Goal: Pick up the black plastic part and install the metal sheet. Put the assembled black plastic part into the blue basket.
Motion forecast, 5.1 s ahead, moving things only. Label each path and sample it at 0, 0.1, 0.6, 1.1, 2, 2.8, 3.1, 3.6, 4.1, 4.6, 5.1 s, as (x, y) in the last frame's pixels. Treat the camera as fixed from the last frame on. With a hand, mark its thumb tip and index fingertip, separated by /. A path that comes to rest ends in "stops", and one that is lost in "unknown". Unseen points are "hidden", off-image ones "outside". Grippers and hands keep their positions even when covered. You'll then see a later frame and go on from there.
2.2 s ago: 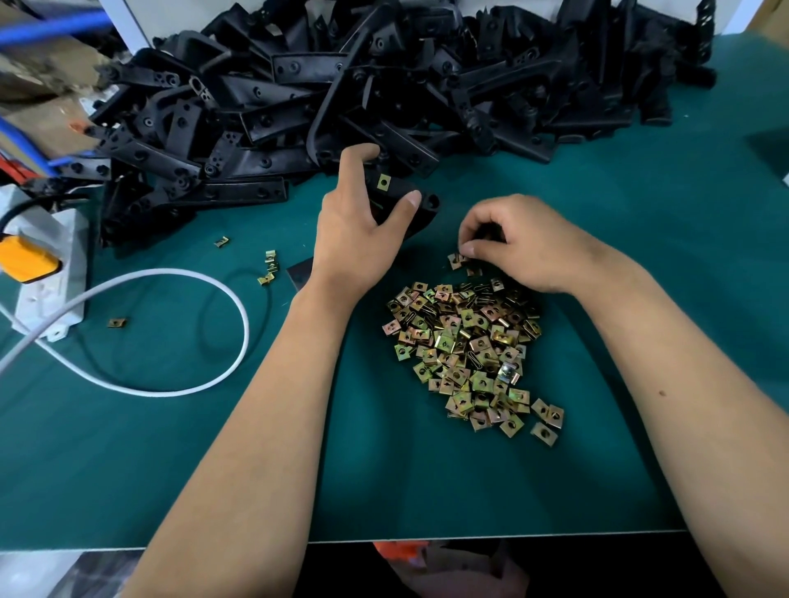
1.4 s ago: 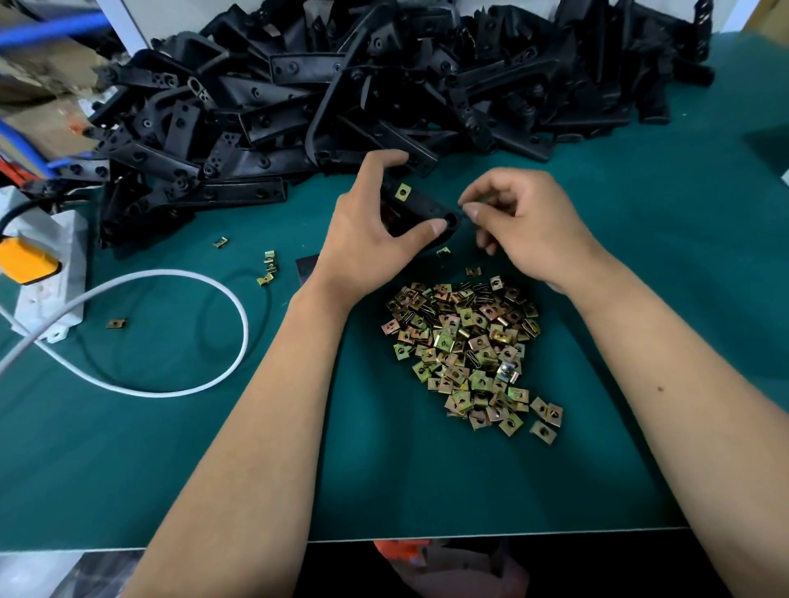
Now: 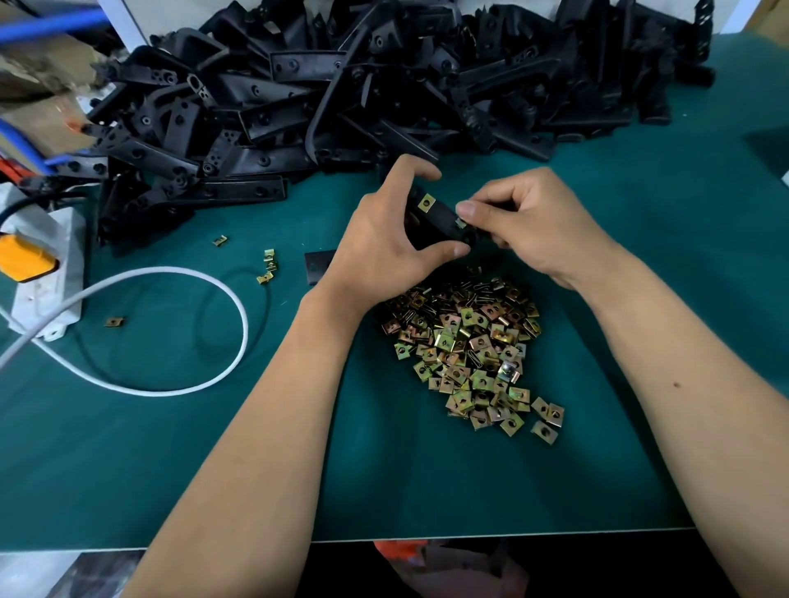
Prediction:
black plastic bracket: (427, 224) (427, 225) (422, 217) (418, 208) outside hidden hidden hidden hidden hidden hidden
small brass metal clip: (461, 222) (461, 226) (450, 214) (441, 205) outside hidden hidden hidden hidden hidden hidden
black plastic bracket: (404, 141) (404, 141) (404, 141) (404, 141) (404, 141) (404, 141) (404, 141) (404, 141) (400, 127) (374, 142) (396, 175)
left hand: (462, 245)/(431, 182) (465, 248)/(434, 184) (458, 232)/(421, 184) (440, 222)/(417, 186) outside outside outside (381, 189)/(382, 186) (349, 177)/(356, 184) (302, 112)/(374, 117) (401, 198)/(395, 137)
right hand: (454, 205)/(451, 222) (455, 212)/(457, 226) (463, 189)/(458, 226) (437, 218)/(435, 201) outside outside outside (442, 218)/(443, 202) (402, 154)/(389, 155) (431, 225)/(423, 226) (440, 255)/(444, 243)

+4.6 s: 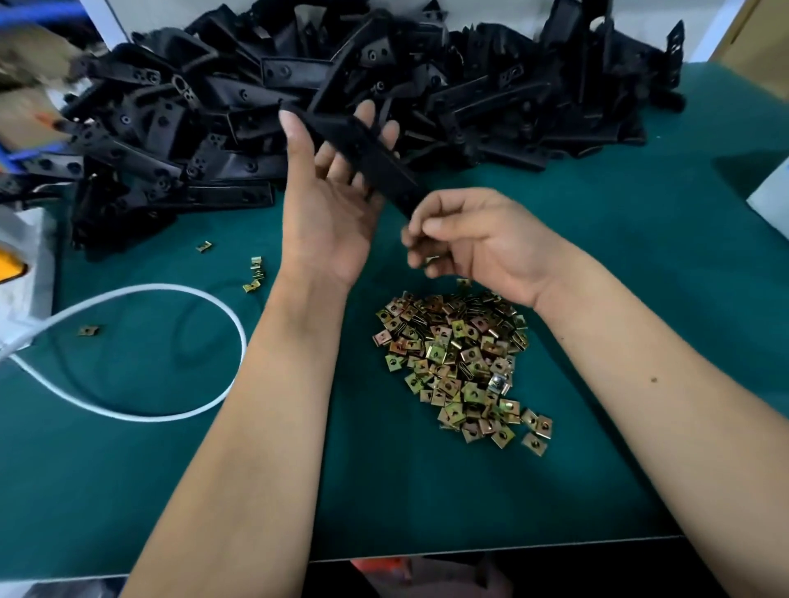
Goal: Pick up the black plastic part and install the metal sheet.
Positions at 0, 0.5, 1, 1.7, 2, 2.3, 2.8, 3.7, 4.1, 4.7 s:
black plastic bracket: (367, 154) (388, 186) (414, 225) (420, 227) (425, 230) (425, 230) (429, 233) (429, 227) (426, 224) (418, 220)
small brass metal clip: hidden (435, 264) (448, 220) (450, 221) (453, 223) (453, 225) (449, 226) (447, 228) (445, 225) (432, 221)
left hand: (294, 120)/(366, 128) (391, 209)/(387, 149) (450, 250)/(430, 200) (454, 258)/(438, 203) (455, 259)/(445, 199) (456, 260)/(445, 202) (457, 261)/(449, 199) (465, 256)/(398, 158) (464, 251)/(393, 158) (451, 248)/(381, 169)
right hand: (422, 237)/(414, 238) (429, 265)/(433, 254) (457, 217)/(442, 213) (454, 218)/(457, 216) (457, 222)/(460, 221) (454, 225)/(459, 221) (453, 223)/(459, 218) (446, 218)/(448, 228) (449, 210)/(446, 231) (454, 290)/(453, 284)

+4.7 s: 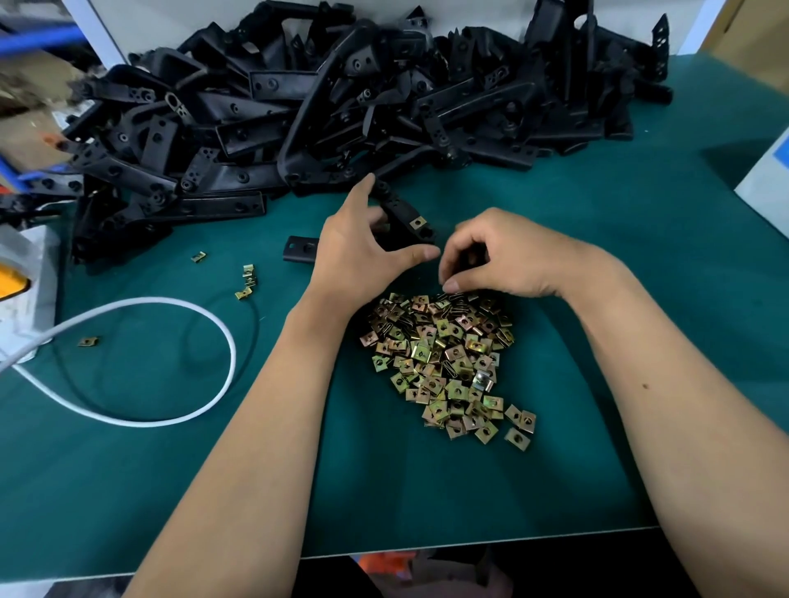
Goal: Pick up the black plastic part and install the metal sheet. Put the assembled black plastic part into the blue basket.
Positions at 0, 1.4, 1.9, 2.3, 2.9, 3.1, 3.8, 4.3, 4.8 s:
black plastic bracket: (401, 223) (431, 233) (432, 235) (433, 235) (426, 230) (432, 230) (437, 236) (426, 222) (511, 213)
small brass metal clip: (418, 223) (448, 243) (450, 245) (451, 246) (444, 236) (455, 235) (456, 242) hidden hidden
small brass metal clip: (446, 292) (455, 207) (456, 205) (454, 205) (438, 199) (442, 198) (441, 206) (435, 200) hidden
left hand: (437, 249)/(367, 175) (455, 278)/(420, 164) (459, 281)/(428, 159) (463, 282)/(428, 162) (458, 270)/(409, 157) (457, 266)/(405, 163) (455, 269)/(415, 162) (432, 247)/(402, 161) (471, 244)/(490, 152)
right hand: (440, 290)/(439, 284) (454, 187)/(455, 216) (455, 182)/(459, 213) (452, 179)/(463, 217) (446, 194)/(442, 216) (450, 194)/(442, 207) (448, 201)/(444, 215) (427, 215)/(436, 211) (499, 221)/(503, 228)

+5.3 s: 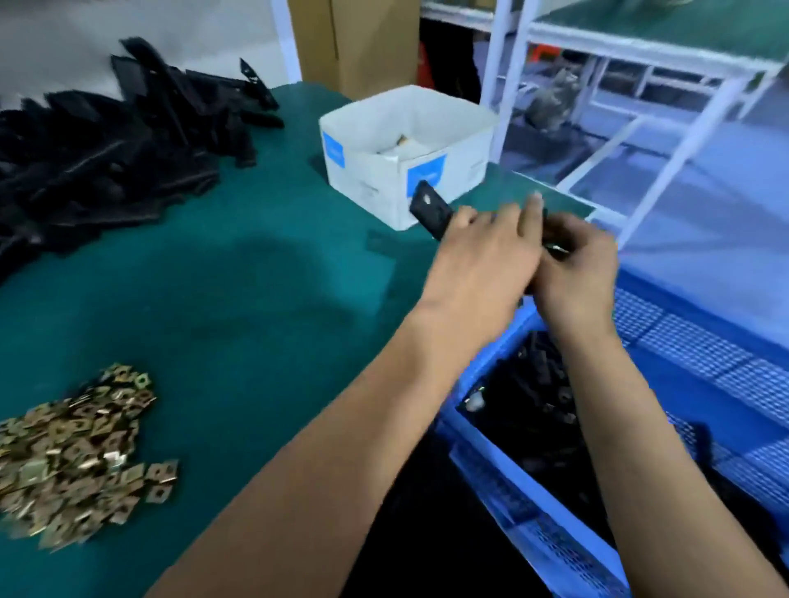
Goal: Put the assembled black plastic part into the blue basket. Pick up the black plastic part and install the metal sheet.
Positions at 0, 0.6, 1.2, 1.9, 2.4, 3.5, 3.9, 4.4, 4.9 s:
black plastic bracket: (444, 219) (584, 355) hidden hidden hidden hidden hidden hidden hidden
small brass metal clip: hidden hidden hidden hidden hidden (6, 443) (25, 330) (5, 336) outside
left hand: (502, 275)/(528, 182) (558, 388)/(566, 344) (402, 256)/(421, 228) outside outside outside outside outside outside
right hand: (524, 234)/(515, 226) (616, 365)/(633, 370) (429, 228)/(420, 226) outside outside outside (24, 326)/(8, 319) (20, 340)/outside (1, 342)/outside

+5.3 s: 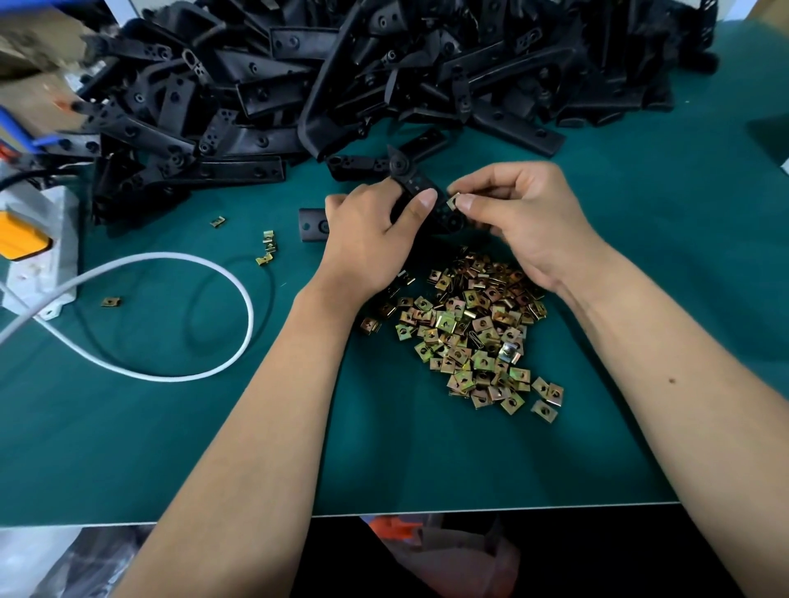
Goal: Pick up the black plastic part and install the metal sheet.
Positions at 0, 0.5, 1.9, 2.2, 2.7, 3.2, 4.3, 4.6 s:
black plastic bracket: (411, 195) (411, 193) (361, 177) (379, 182) (433, 192) (444, 194) stops
small brass metal clip: (454, 202) (452, 199) (395, 185) (409, 190) (466, 216) (478, 220) hidden hidden
small brass metal clip: hidden hidden (412, 266) (449, 186) (466, 172) (464, 177) (469, 175) (460, 180)
left hand: (425, 184)/(412, 216) (425, 179)/(406, 206) (374, 164)/(357, 206) (391, 172)/(363, 183) (452, 192)/(420, 188) (467, 197)/(430, 187) stops
right hand: (455, 204)/(452, 191) (457, 191)/(453, 191) (411, 266)/(409, 261) (451, 189)/(453, 179) (469, 167)/(468, 168) (467, 170)/(471, 164) (469, 177)/(476, 163) (463, 179)/(467, 168)

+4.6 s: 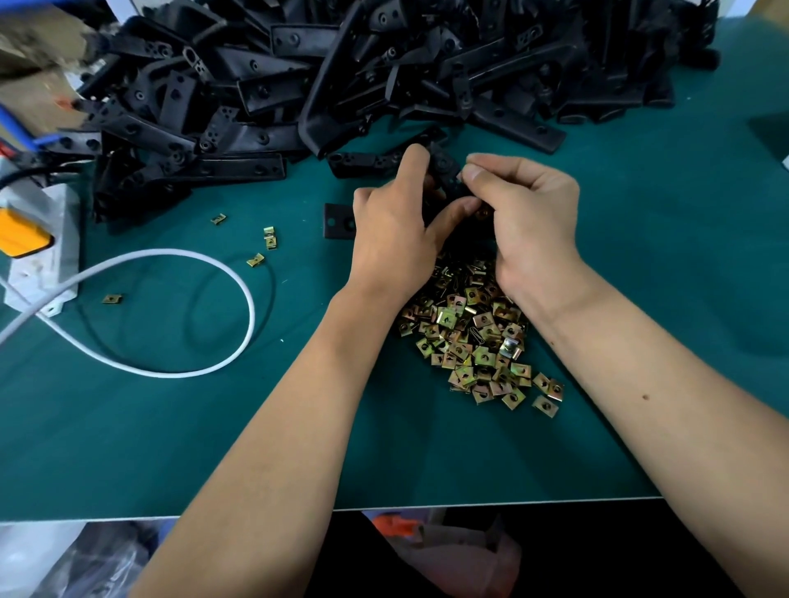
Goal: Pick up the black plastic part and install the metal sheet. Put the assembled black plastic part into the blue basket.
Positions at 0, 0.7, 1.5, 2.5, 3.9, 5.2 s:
black plastic bracket: (444, 191) (438, 189) (442, 176) (445, 167) outside hidden
small brass metal clip: (461, 176) (453, 179) (449, 171) (441, 153) hidden hidden
left hand: (473, 192)/(427, 188) (463, 190)/(421, 187) (463, 179)/(423, 191) (459, 162)/(415, 176) outside (305, 164)/(305, 169)
right hand: (464, 175)/(468, 165) (474, 156)/(462, 196) (482, 169)/(454, 167) (462, 193)/(475, 178) outside (368, 173)/(368, 151)

